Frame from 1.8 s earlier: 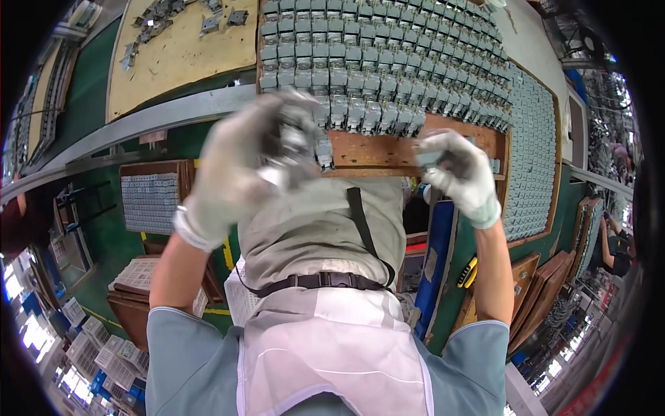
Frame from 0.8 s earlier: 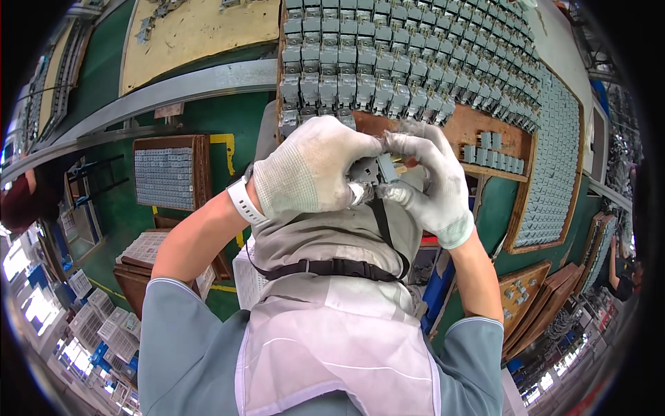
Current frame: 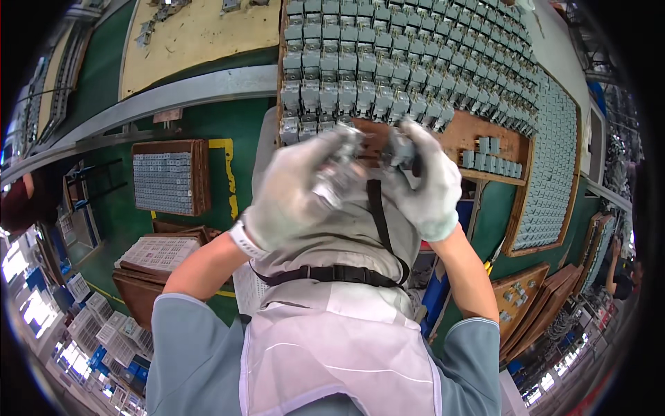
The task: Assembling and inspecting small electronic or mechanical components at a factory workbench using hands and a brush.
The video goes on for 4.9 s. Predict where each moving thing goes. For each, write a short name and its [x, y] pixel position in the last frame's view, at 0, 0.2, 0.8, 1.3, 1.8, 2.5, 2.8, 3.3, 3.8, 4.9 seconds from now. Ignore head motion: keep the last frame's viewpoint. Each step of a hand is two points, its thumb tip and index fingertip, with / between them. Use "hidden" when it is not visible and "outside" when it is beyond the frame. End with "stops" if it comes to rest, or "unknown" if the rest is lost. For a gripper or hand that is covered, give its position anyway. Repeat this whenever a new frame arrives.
metal bracket housing: [396, 152] [375, 150] [363, 146] stops
grey plastic switch block: [401, 144] [374, 138] [362, 132] stops
metal bracket housing: hidden hidden [257, 30] [228, 22] [275, 54] [367, 147] [368, 156] [372, 165] [377, 167] [378, 149]
grey plastic switch block: hidden hidden hidden hidden [453, 145] [395, 143] [390, 151] [394, 163] [397, 160] [382, 134]
left hand: [360, 177]/[345, 137] [288, 103]/[295, 80] [259, 22]/[273, 2] [227, 22]/[223, 7] [258, 76]/[273, 29] [384, 181]/[375, 125] [377, 177]/[375, 131] [377, 186]/[383, 144] [388, 194]/[379, 146] [231, 10]/outside
right hand: [393, 165]/[408, 122] [376, 173]/[374, 123] [476, 171]/[469, 153] [457, 152]/[446, 136] [454, 152]/[454, 136] [394, 164]/[395, 134] [389, 173]/[392, 154] [386, 184]/[398, 143] [387, 209]/[405, 131] [398, 174]/[403, 121]

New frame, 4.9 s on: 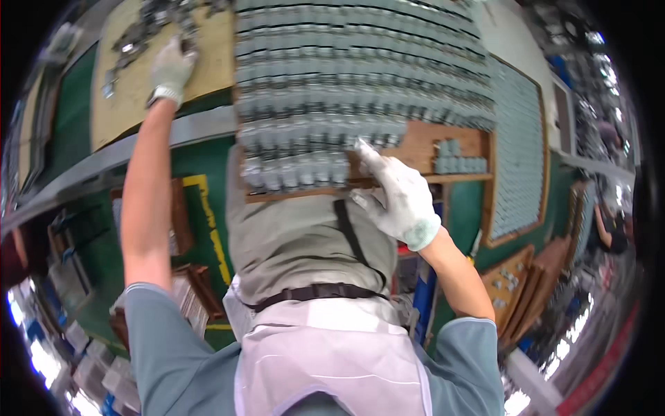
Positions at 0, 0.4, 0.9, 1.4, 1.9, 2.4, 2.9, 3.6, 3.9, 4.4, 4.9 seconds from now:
metal bracket housing: [188, 44] [205, 64] [180, 64] [309, 167] [341, 175] [339, 191] [350, 208] [360, 189] [386, 178] [362, 176] [362, 176]
grey plastic switch block: hidden hidden hidden [410, 164] [363, 164] [360, 184] [368, 204] [367, 182] [389, 168] [362, 163] [362, 163]
left hand: [194, 48]/[183, 37] [197, 71]/[197, 52] [174, 69]/[184, 55] [323, 192]/[322, 137] [347, 199]/[343, 156] [333, 205]/[343, 182] [343, 218]/[364, 192] [366, 210]/[358, 168] [347, 203]/[340, 159] [196, 34]/[188, 19] [200, 46]/[197, 42]
right hand: [363, 195]/[361, 145] [456, 161]/[440, 150] [435, 155]/[427, 140] [406, 179]/[405, 157] [368, 190]/[366, 163] [356, 206]/[360, 188] [357, 234]/[373, 185] [367, 213]/[372, 162] [369, 186]/[382, 146] [413, 184]/[408, 155] [446, 175]/[429, 161]

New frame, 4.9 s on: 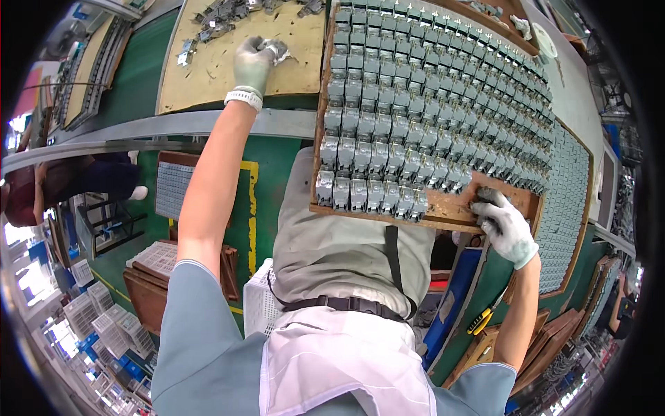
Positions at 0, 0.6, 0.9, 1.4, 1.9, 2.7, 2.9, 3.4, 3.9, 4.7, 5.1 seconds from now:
metal bracket housing: [276, 50] [281, 58] [295, 88] [412, 218] [409, 226] [482, 214] [475, 189] stops
grey plastic switch block: hidden hidden [482, 215] [442, 220] [428, 227] [488, 207] [477, 180] stops
metal bracket housing: hidden hidden hidden hidden hidden hidden hidden hidden [284, 10] [281, 64] [340, 126]
grey plastic switch block: hidden hidden hidden hidden hidden hidden hidden hidden [499, 223] [480, 226] [476, 231]
left hand: [280, 45]/[277, 39] [278, 64]/[280, 49] [290, 90]/[301, 73] [408, 236]/[418, 195] [397, 233]/[403, 218] [452, 239]/[459, 197] [437, 228]/[458, 196] [305, 45]/[303, 19] [282, 23]/[283, 9] [277, 70]/[290, 57] [341, 145]/[351, 105]
right hand: [489, 224]/[477, 208] [479, 213]/[472, 204] [474, 214]/[471, 202] [440, 239]/[441, 203] [412, 244]/[425, 223] [461, 215]/[489, 188] [464, 200]/[478, 167] [503, 208]/[509, 200] [514, 223]/[517, 208] [473, 230]/[474, 224] [468, 240]/[470, 222]

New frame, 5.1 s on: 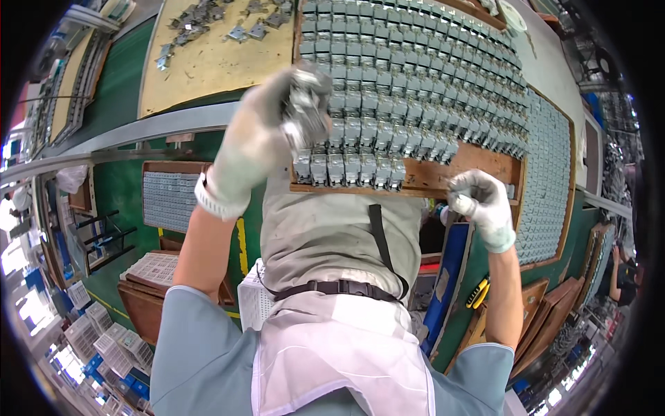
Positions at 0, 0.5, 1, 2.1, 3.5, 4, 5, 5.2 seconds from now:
metal bracket housing: [309, 99] [379, 185] [378, 193] [396, 209] [404, 218] [402, 214] [390, 208] [391, 215]
grey plastic switch block: [459, 194] [403, 176] [398, 192] [413, 208] [421, 219] [420, 212] [417, 211] [414, 212]
left hand: [311, 116]/[317, 79] [382, 207]/[388, 161] [375, 204]/[379, 182] [394, 218]/[401, 194] [401, 230]/[424, 201] [398, 226]/[410, 199] [401, 226]/[403, 197] [396, 232]/[400, 202]
right hand: [451, 204]/[452, 187] [405, 201]/[407, 174] [393, 212]/[401, 197] [405, 223]/[415, 209] [413, 236]/[429, 197] [414, 230]/[423, 207] [419, 229]/[421, 206] [413, 231]/[418, 211]

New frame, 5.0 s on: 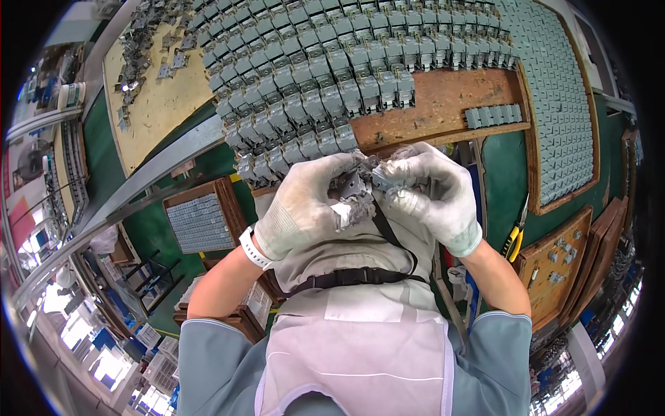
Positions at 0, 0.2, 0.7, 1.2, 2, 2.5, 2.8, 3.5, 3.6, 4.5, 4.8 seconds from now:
metal bracket housing: [354, 184] [359, 191] [358, 198] [373, 199] [372, 209] [355, 200] [347, 203] [345, 209] [346, 206] [350, 233] [358, 237]
grey plastic switch block: [382, 179] [381, 182] [378, 193] [388, 192] [389, 206] [390, 198] [400, 211] [385, 201] [383, 202] [364, 224] [375, 230]
left hand: [370, 202]/[369, 165] [369, 209]/[369, 171] [349, 207]/[362, 179] [368, 209]/[366, 192] [372, 220]/[386, 194] [363, 228]/[365, 187] [362, 236]/[358, 188] [358, 244]/[360, 194] [359, 242]/[356, 192] [350, 245]/[357, 217] [356, 252]/[362, 228]
right hand: [390, 201]/[388, 171] [387, 204]/[385, 179] [378, 215]/[382, 197] [385, 212]/[394, 198] [386, 243]/[405, 196] [401, 201]/[387, 177] [388, 223]/[392, 199] [393, 213]/[385, 181] [394, 216]/[382, 183] [371, 240]/[367, 229] [372, 251]/[378, 229]

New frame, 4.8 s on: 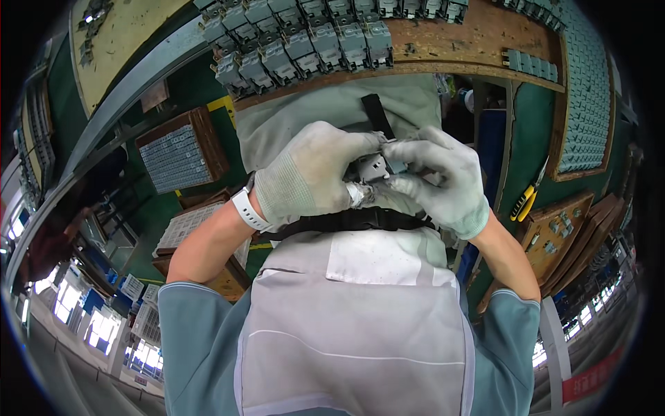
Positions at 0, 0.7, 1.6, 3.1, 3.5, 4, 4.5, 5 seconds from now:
metal bracket housing: [372, 167] [376, 192] [391, 195] hidden hidden hidden hidden hidden
grey plastic switch block: [395, 161] [395, 185] [411, 188] [420, 127] [431, 126] [452, 128] [454, 117] [383, 62]
metal bracket housing: hidden hidden hidden hidden hidden hidden outside [337, 68]
left hand: [369, 186]/[377, 157] [368, 209]/[387, 167] [389, 222]/[387, 185] unknown
right hand: [389, 187]/[399, 160] [389, 213]/[407, 166] [410, 225]/[406, 163] [410, 143]/[405, 112] [423, 145]/[416, 119] [440, 149]/[439, 120] [447, 113]/[452, 85] [408, 85]/[387, 28]

